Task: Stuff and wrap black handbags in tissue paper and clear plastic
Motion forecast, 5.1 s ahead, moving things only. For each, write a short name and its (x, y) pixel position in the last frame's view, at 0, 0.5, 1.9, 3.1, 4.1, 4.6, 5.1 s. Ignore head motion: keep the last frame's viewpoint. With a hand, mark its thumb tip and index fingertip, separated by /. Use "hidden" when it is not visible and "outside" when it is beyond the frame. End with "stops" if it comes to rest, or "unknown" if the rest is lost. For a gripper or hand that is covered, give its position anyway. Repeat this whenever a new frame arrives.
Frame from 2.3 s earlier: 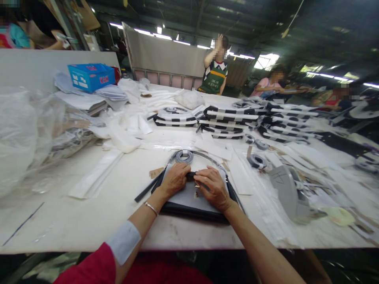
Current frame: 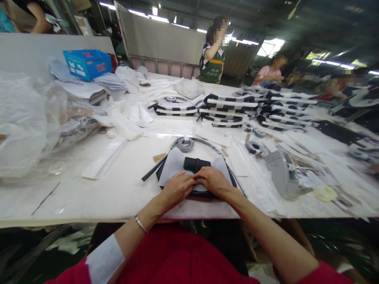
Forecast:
black handbag with tissue-covered flap: (194, 174) (194, 175) (193, 164) (199, 166) stops
white rectangular padding strip: (213, 136) (213, 136) (213, 136) (213, 136) (225, 139) (199, 169) (198, 168)
left hand: (192, 187)/(198, 184) (192, 186)/(196, 188) (183, 177)/(197, 172) (189, 179)/(206, 173) (189, 180)/(205, 175) (196, 182)/(203, 176) (194, 182)/(199, 178)
right hand: (197, 179)/(193, 180) (198, 178)/(197, 182) (209, 176)/(205, 170) (264, 193)/(256, 188) (239, 146)/(231, 138) (202, 175)/(197, 163) (197, 174)/(193, 165)

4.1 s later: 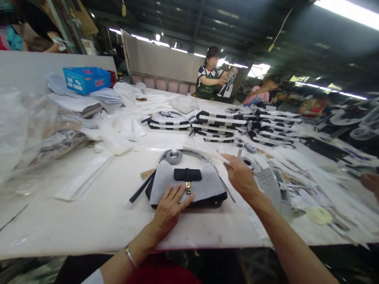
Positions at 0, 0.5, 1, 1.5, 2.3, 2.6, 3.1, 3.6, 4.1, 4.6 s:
white rectangular padding strip: (214, 156) (188, 188) (187, 187) (185, 188) (186, 190) stops
left hand: (177, 201)/(194, 195) (183, 203)/(191, 197) (181, 204)/(187, 199) (183, 207)/(188, 201) (180, 212)/(187, 207) (184, 197)/(185, 182) (183, 201)/(185, 190) (182, 202)/(189, 194) (181, 204)/(190, 194) (181, 201)/(190, 190)
right hand: (228, 164)/(221, 155) (190, 196)/(187, 182) (186, 195)/(182, 184) (182, 194)/(178, 185) (190, 196)/(183, 188) (189, 198)/(186, 184) (188, 205)/(187, 185) (189, 205)/(188, 186) (200, 201)/(190, 190) (196, 197)/(191, 188)

